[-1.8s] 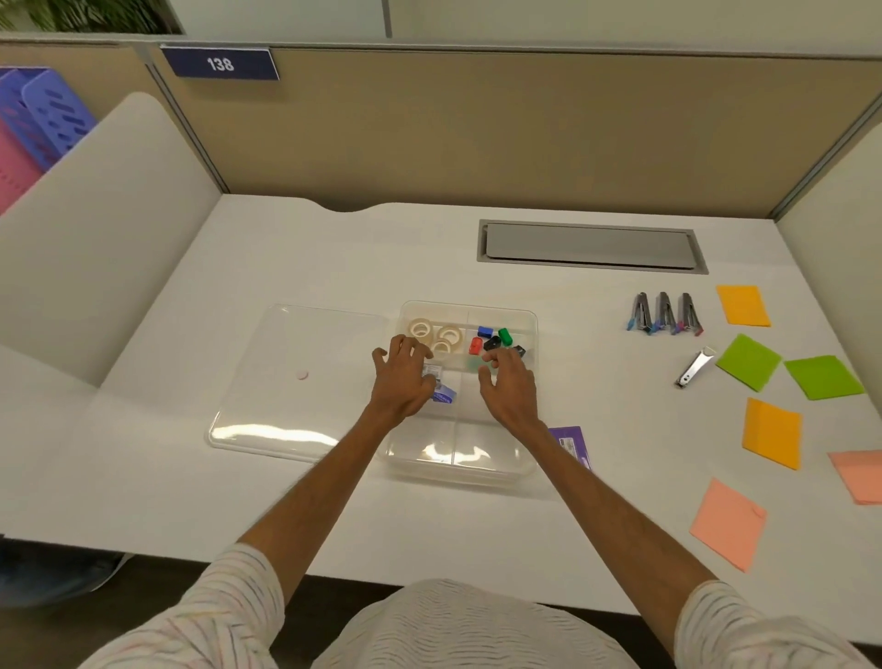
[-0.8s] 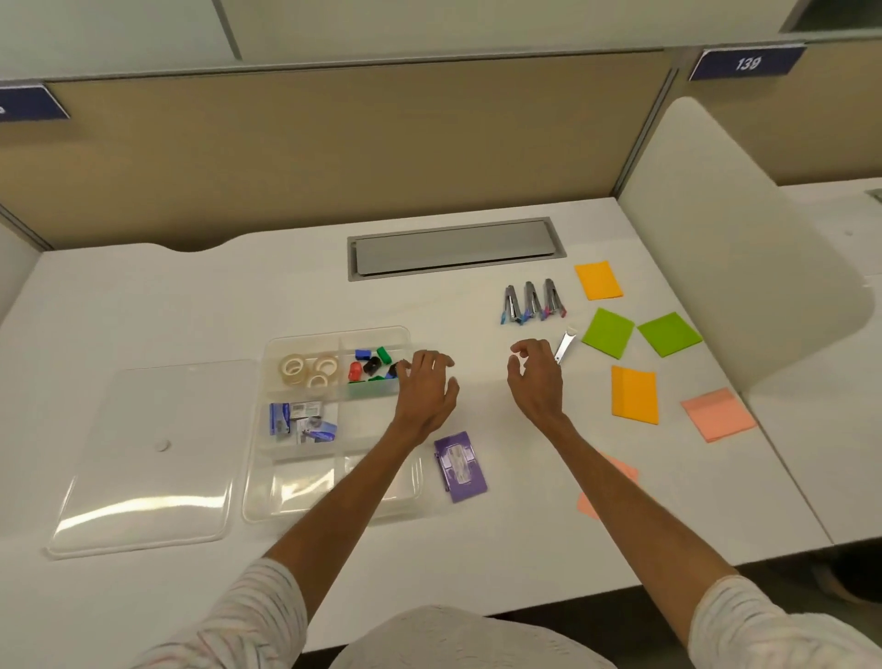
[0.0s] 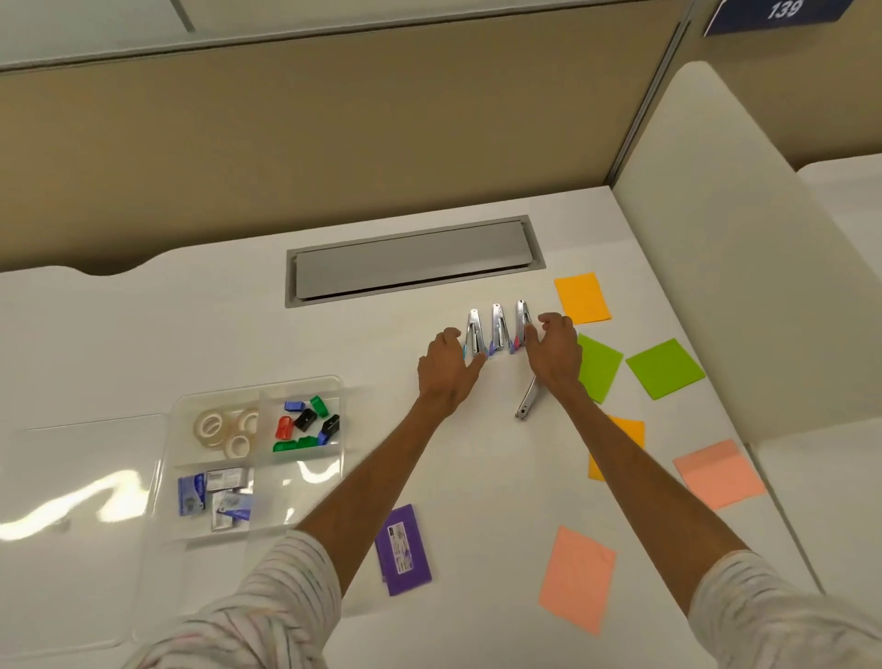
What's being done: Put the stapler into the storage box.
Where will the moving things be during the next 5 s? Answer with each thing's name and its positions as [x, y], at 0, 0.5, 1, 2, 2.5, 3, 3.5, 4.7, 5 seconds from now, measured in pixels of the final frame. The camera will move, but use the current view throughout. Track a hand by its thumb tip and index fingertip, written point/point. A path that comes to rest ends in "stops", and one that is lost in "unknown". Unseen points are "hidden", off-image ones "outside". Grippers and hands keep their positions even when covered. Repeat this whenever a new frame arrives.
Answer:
small stapler with light blue tips: [474, 332] [465, 333] [428, 366] [213, 452] [216, 454] [287, 467] [307, 456] [303, 495] [303, 495]
small stapler with pink tips: [522, 323] [526, 322] [502, 343] [291, 467] [291, 478] [310, 471] stops
left hand: [482, 351]/[456, 335] [469, 355]/[450, 346] [439, 389]/[414, 388] [212, 485]/[201, 476] [210, 490]/[198, 471] [261, 500]/[262, 464] [302, 478]/[289, 446] [528, 410]/[503, 393] [535, 405]/[520, 395]
right hand: [530, 325]/[542, 319] [517, 336]/[535, 336] [496, 355]/[512, 365] [289, 485]/[298, 464] [286, 487]/[286, 461] [337, 467]/[324, 445] [385, 467]/[369, 453] [535, 347]/[534, 337] [495, 326]/[515, 316]

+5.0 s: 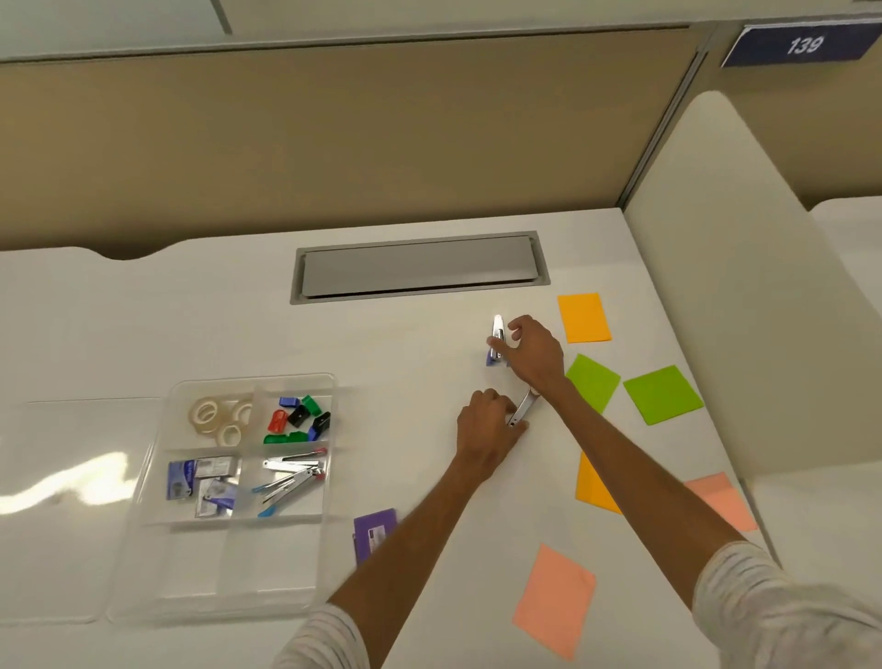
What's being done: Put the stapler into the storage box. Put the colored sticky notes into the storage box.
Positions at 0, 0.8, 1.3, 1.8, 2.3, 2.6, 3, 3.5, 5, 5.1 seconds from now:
small stapler with dark blue tips: [496, 338] [493, 364] [354, 401] [304, 471] [300, 486] [288, 484] hidden hidden hidden hidden
small silver stapler: [522, 408] [437, 417] [289, 431] [273, 460] [291, 466] stops
pink sticky note pad: [554, 600] [554, 600] [554, 600] [554, 600] [554, 600] [554, 600] [554, 600] [554, 600] [536, 580] [532, 575]
orange sticky note pad: [599, 483] [599, 483] [599, 483] [599, 483] [599, 483] [599, 483] [599, 483] [599, 483] [589, 499] [583, 509]
left hand: [526, 420]/[512, 409] [423, 429]/[418, 433] [264, 453]/[263, 455] [247, 480]/[250, 468] [224, 471]/[241, 451] [241, 475]/[261, 462] [307, 484]/[321, 472] [431, 524]/[432, 503] [535, 600]/[525, 526] [532, 593]/[519, 531]
right hand: [492, 338]/[513, 330] [494, 387]/[495, 387] [345, 431]/[354, 421] [280, 504]/[291, 482] [281, 518]/[288, 486] [289, 505]/[292, 475] [375, 501]/[375, 481] [515, 530]/[518, 509] [576, 543]/[604, 458] [566, 551]/[603, 475]

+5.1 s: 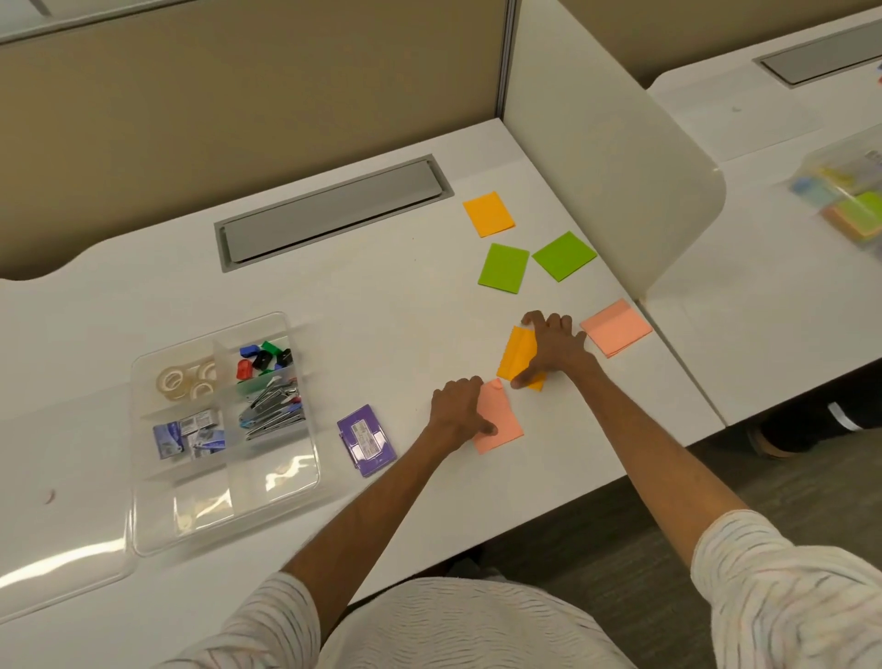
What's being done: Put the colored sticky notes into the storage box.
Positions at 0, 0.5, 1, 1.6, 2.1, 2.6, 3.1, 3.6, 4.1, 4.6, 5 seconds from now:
pink sticky note pad: [493, 415] [431, 394] [269, 373] [141, 430] [107, 450] [135, 438] [163, 458] [180, 469] [195, 475] [211, 494] [210, 490]
orange sticky note pad: [521, 356] [486, 371] [311, 369] [76, 521] outside outside stops
left hand: [497, 427]/[477, 390] [419, 387]/[412, 385] [268, 373]/[264, 374] [145, 436]/[148, 443] [100, 459]/[96, 460] [117, 450]/[118, 449] [140, 472]/[141, 457] [121, 458]/[131, 459] [130, 477]/[144, 472] [146, 496]/[151, 483] [165, 464]/[165, 448]
right hand: [514, 387]/[530, 325] [488, 366]/[516, 337] [370, 336]/[378, 331] [241, 424]/[250, 417] [190, 499]/[196, 475] [174, 426]/[189, 427] [176, 434]/[175, 421] [184, 441]/[187, 432] [190, 447]/[192, 440] [194, 486]/[198, 476] [217, 428]/[223, 421]

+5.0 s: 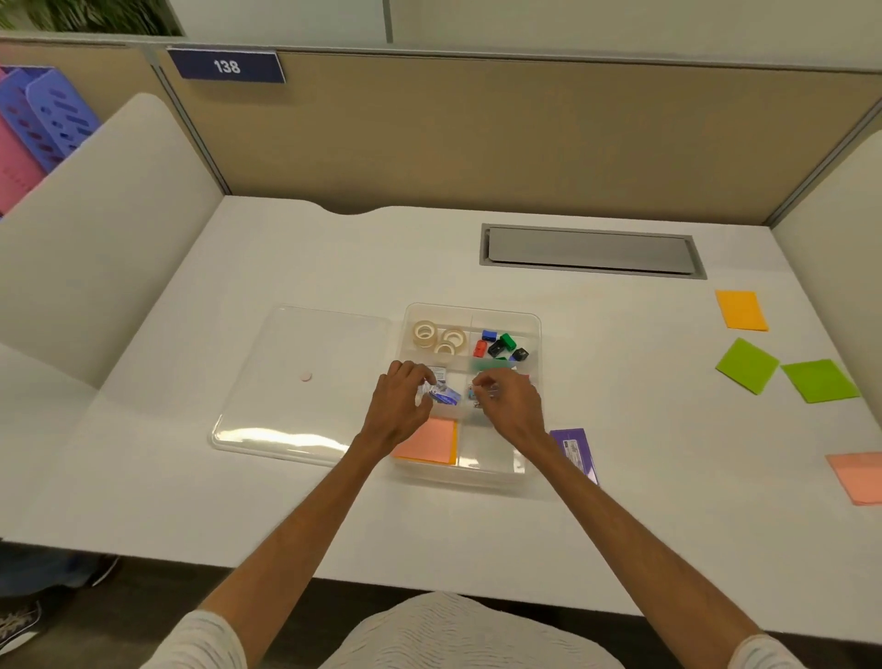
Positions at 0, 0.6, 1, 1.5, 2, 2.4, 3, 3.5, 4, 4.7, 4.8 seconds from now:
green sticky note pad: [747, 366] [747, 366] [747, 366] [747, 366] [753, 369] [730, 379] [724, 392] [718, 386] [728, 358] [577, 341] [542, 350]
green sticky note pad: [820, 381] [820, 381] [820, 381] [820, 381] [811, 372] [809, 380] [793, 397] [806, 403] [808, 372] [670, 344] [638, 345]
left hand: [427, 395]/[430, 383] [549, 391]/[555, 373] [617, 397]/[624, 379] [720, 385]/[706, 357] [750, 382]/[755, 339] [737, 394]/[724, 349] [734, 408]/[709, 360] [713, 381]/[697, 365] [715, 355]/[706, 346] [564, 342]/[553, 332] [526, 352]/[520, 343]
right hand: [476, 386]/[477, 383] [613, 380]/[608, 371] [706, 384]/[705, 372] [813, 383]/[827, 372] [798, 385]/[844, 361] [794, 390]/[842, 373] [767, 403]/[827, 398] [816, 399]/[827, 410] [830, 380]/[824, 376] [695, 345]/[685, 342] [664, 346]/[652, 343]

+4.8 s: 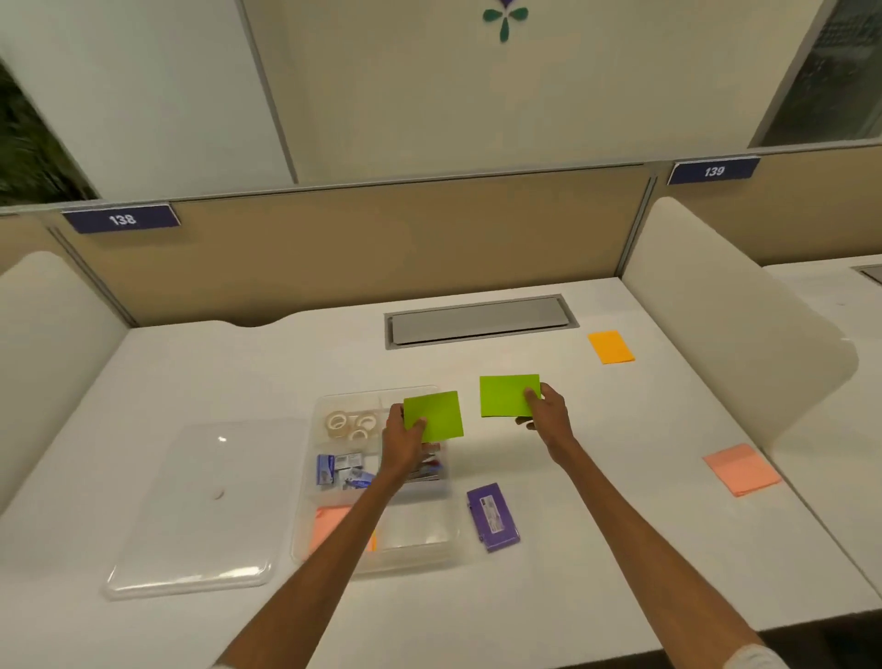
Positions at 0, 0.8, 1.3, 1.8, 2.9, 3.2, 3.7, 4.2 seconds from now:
green sticky note pad: [433, 417] [288, 488] [289, 497] [284, 502] [324, 500] [334, 522] [336, 525] [344, 532]
green sticky note pad: [510, 395] [382, 482] [346, 516] [324, 532] [322, 556] [322, 556] hidden hidden
left hand: [419, 422]/[414, 414] [272, 498]/[260, 491] [274, 505]/[262, 500] [260, 516]/[254, 505] [297, 508]/[300, 500] [304, 507]/[299, 509] [300, 513]/[307, 506] [323, 513]/[327, 509]
right hand: [531, 391]/[525, 390] [403, 474]/[401, 473] [374, 503]/[377, 491] [349, 512]/[355, 505] [347, 490]/[348, 492] [357, 510]/[359, 512] [362, 502]/[362, 502] [372, 499]/[382, 504]

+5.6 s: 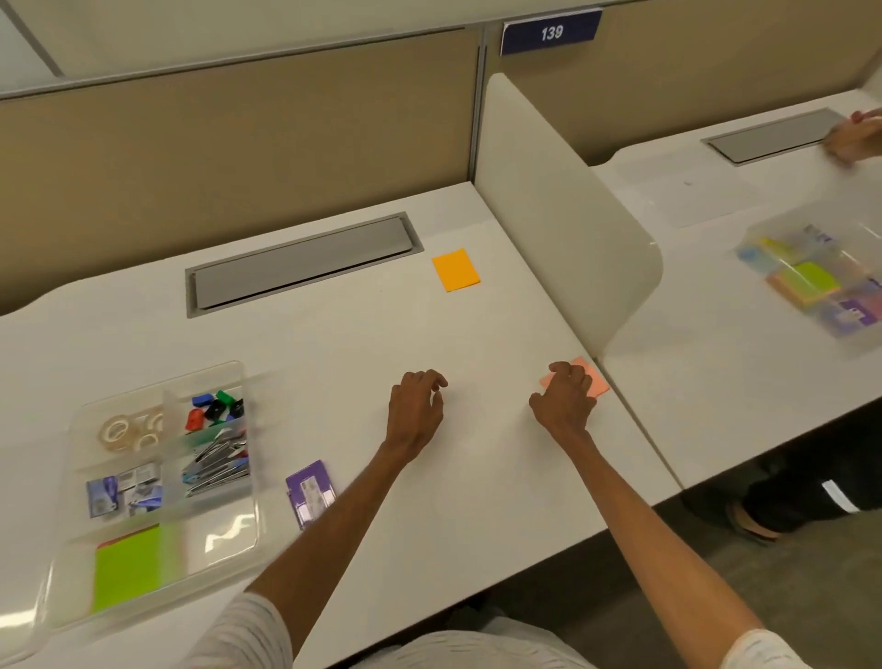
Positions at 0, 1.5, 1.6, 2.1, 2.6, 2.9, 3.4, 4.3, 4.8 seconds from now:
orange sticky note pad: [456, 270] [457, 269] [458, 269] [463, 270] [462, 277] [465, 288] [459, 281] [305, 370] [107, 509]
pink sticky note pad: [582, 379] [497, 339] [497, 338] [498, 340] [497, 340] [498, 340] [494, 328] [397, 351] [260, 437]
left hand: [433, 394]/[442, 386] [466, 291]/[444, 267] [466, 289]/[446, 266] [462, 283]/[447, 250] [463, 289]/[444, 252] [466, 297]/[443, 267] [459, 299]/[442, 282] [287, 378]/[281, 378] [77, 523]/[90, 529]
right hand: [539, 401]/[553, 372] [485, 345]/[508, 301] [486, 346]/[508, 302] [485, 346]/[508, 295] [484, 345]/[508, 295] [485, 345]/[509, 295] [478, 338]/[515, 307] [411, 348]/[409, 353] [267, 451]/[269, 435]

